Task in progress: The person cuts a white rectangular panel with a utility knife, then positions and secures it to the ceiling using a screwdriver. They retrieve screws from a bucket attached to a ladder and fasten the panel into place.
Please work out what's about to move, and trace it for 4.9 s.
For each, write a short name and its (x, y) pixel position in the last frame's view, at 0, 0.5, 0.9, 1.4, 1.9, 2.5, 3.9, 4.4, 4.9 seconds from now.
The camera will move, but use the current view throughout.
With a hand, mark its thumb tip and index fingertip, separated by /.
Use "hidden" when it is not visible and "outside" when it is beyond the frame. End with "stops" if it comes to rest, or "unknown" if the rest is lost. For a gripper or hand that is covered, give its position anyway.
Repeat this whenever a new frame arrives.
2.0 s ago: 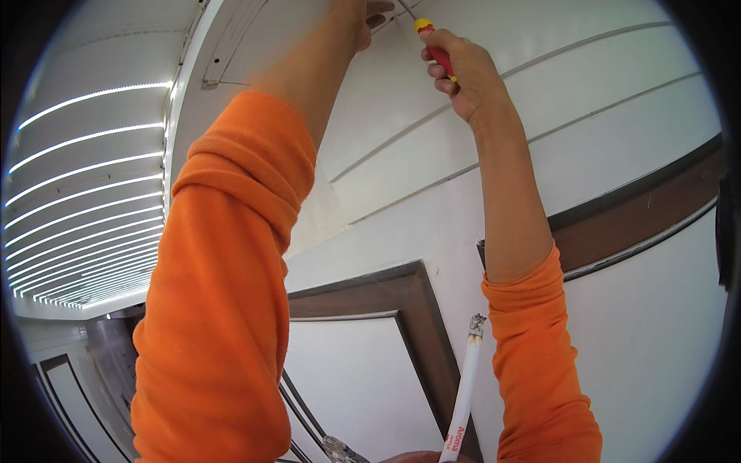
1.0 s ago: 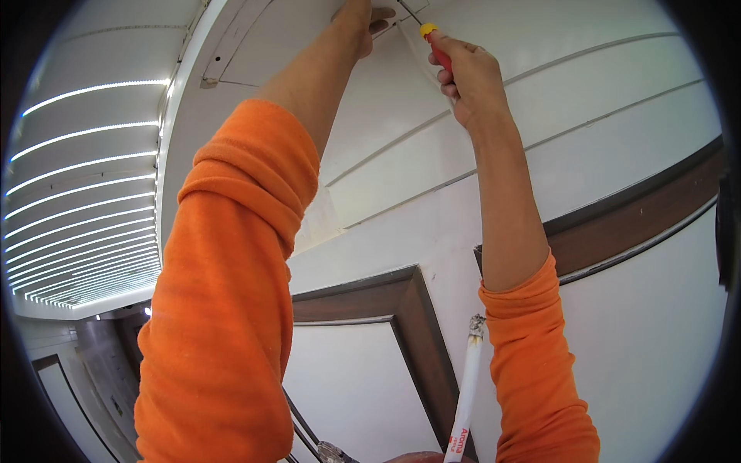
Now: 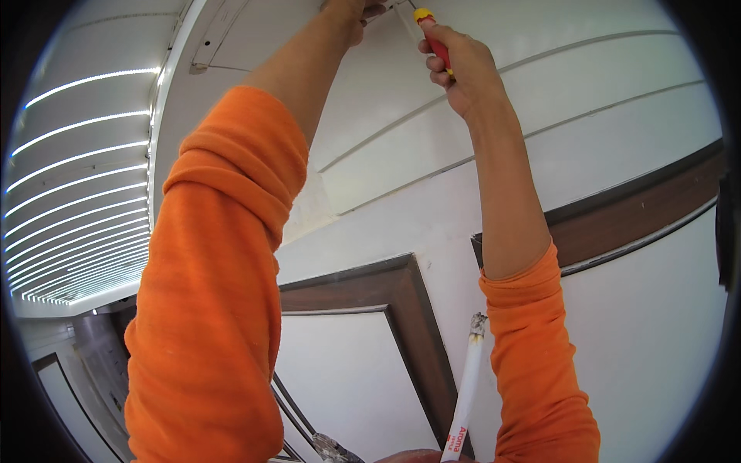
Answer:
left hand: outside outside outside/(380, 0) (379, 0)/(374, 10) (382, 0)/(379, 13) outside/(379, 9) (346, 15)/(359, 1) (339, 27)/(366, 1) (333, 34)/(363, 3)
right hand: (428, 28)/(422, 35) (437, 28)/(435, 31) (425, 24)/(431, 33) (430, 26)/(426, 33) (428, 27)/(424, 32) (427, 23)/(445, 23) (415, 36)/(433, 25) (429, 23)/(437, 26) (428, 22)/(434, 22)

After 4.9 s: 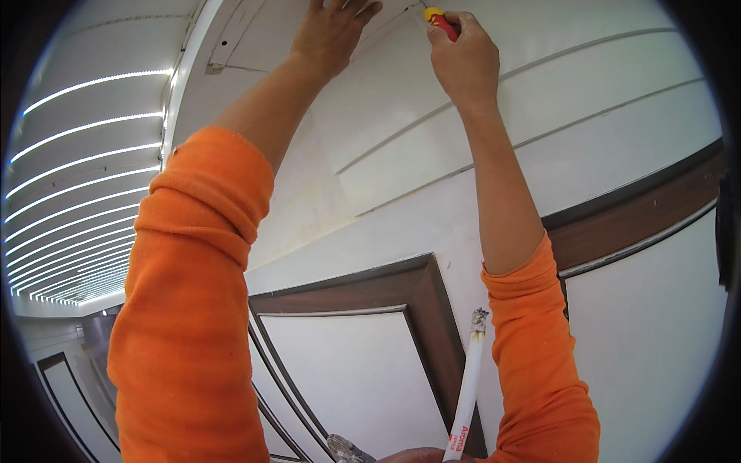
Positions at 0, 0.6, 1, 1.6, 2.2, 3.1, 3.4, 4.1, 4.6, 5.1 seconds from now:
left hand: (346, 37)/(374, 6) (346, 41)/(374, 7) (345, 42)/(373, 5) (344, 38)/(371, 6) (342, 53)/(373, 7) (342, 51)/(372, 9) (347, 52)/(373, 8) (341, 47)/(365, 8) (341, 48)/(370, 5) (340, 42)/(366, 7)
right hand: (440, 24)/(446, 23) (431, 26)/(441, 29) (432, 23)/(431, 25) (435, 27)/(447, 18) (443, 29)/(452, 20) (441, 21)/(450, 16) (441, 23)/(442, 10) (438, 15)/(439, 24) (446, 19)/(451, 20) (436, 13)/(433, 22)

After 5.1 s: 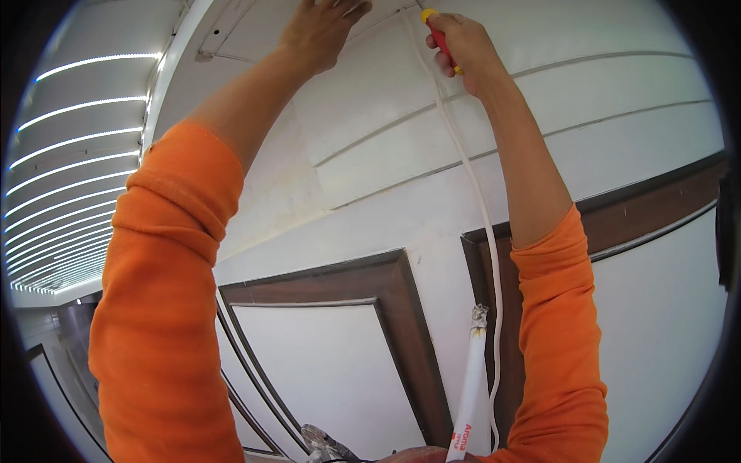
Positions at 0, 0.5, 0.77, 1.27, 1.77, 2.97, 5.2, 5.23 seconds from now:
red and yellow screwdriver: (433, 23) (430, 23) (428, 30) (454, 316) (406, 394) (345, 426) (277, 439) (278, 442)
left hand: (334, 35)/(363, 4) (328, 41)/(357, 5) (319, 45)/(347, 12) (230, 76)/(256, 62) (120, 431)/(123, 430) outside outside outside
right hand: (431, 16)/(427, 24) (422, 13)/(414, 15) (417, 28)/(416, 30) (427, 330)/(423, 301) (395, 400)/(393, 391) (330, 429)/(334, 422) (288, 451)/(266, 433) (288, 452)/(266, 434)

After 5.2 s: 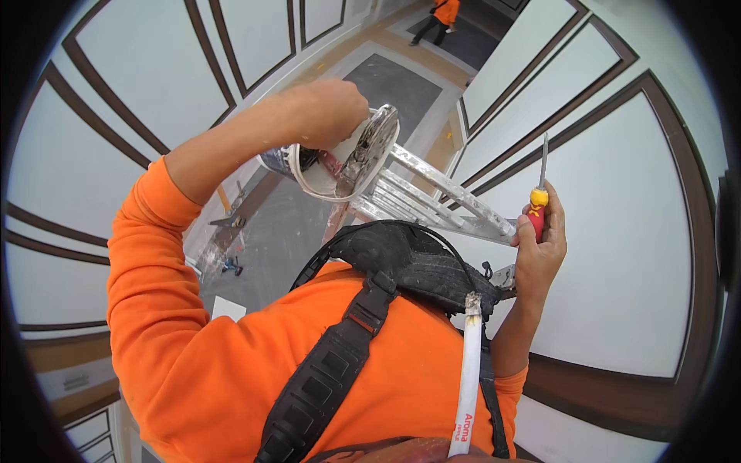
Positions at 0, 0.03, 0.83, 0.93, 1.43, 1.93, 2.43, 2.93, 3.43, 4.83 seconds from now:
red and yellow screwdriver: (538, 201) (534, 202) (613, 186) (625, 199) (639, 225) (569, 248) (541, 226) (532, 223) (528, 222) (651, 214)
small screw: hidden hidden (632, 96) (650, 107) (676, 141) hidden hidden hidden hidden hidden
left hand: (342, 124)/(344, 120) (334, 129)/(336, 125) (642, 74)/(633, 93) (658, 86)/(651, 107) (689, 123)/(678, 140) (326, 138)/(328, 140) (318, 146)/(317, 144) (320, 143)/(322, 140) (347, 139)/(353, 135) (660, 97)/(654, 100)
right hand: (523, 218)/(544, 184) (521, 217)/(541, 183) (596, 205)/(625, 190) (606, 216)/(636, 203) (622, 238)/(651, 233) (554, 254)/(573, 246) (528, 235)/(550, 225) (523, 234)/(547, 223) (517, 234)/(544, 226) (626, 252)/(654, 243)

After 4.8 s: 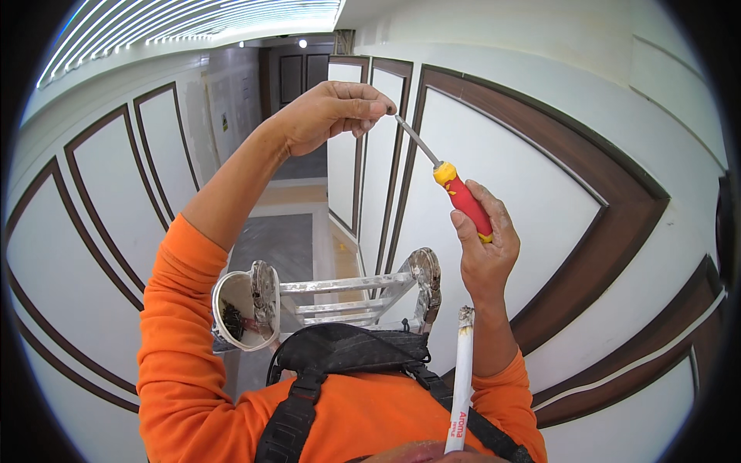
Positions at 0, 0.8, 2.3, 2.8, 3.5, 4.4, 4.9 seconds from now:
red and yellow screwdriver: (447, 176) (517, 160) (612, 105) (635, 114) hidden hidden hidden
small screw: (390, 111) (463, 54) (627, 40) (658, 33) hidden hidden hidden
left hand: (384, 109)/(388, 113) (454, 60)/(449, 59) (624, 22)/(612, 31) (650, 20)/(641, 29) unknown
right hand: (454, 214)/(469, 187) (510, 194)/(533, 173) (602, 149)/(623, 134) (627, 154)/(636, 139) unknown

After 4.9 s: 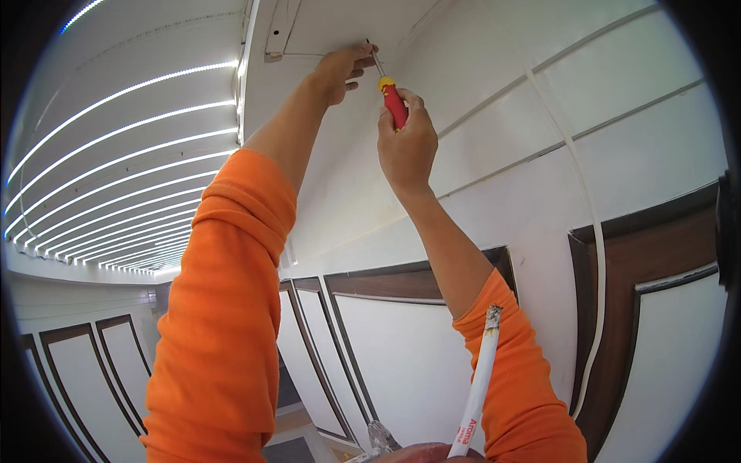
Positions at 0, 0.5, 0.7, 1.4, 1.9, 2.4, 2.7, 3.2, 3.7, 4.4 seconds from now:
left hand: (367, 46)/(377, 51) (364, 48)/(375, 54) (363, 49)/(375, 54) (370, 64)/(383, 72) (373, 59)/(379, 66) (375, 60)/(381, 63) (371, 64)/(381, 69) (364, 63)/(370, 61) (366, 59)/(370, 63) (373, 58)/(377, 62)
right hand: (384, 109)/(399, 91) (383, 110)/(398, 93) (380, 109)/(396, 91) (379, 98)/(381, 101) (388, 94)/(394, 95) (387, 103)/(403, 102) (392, 102)/(381, 114) (412, 58)/(409, 69) (411, 53)/(423, 57) (398, 102)/(404, 106)

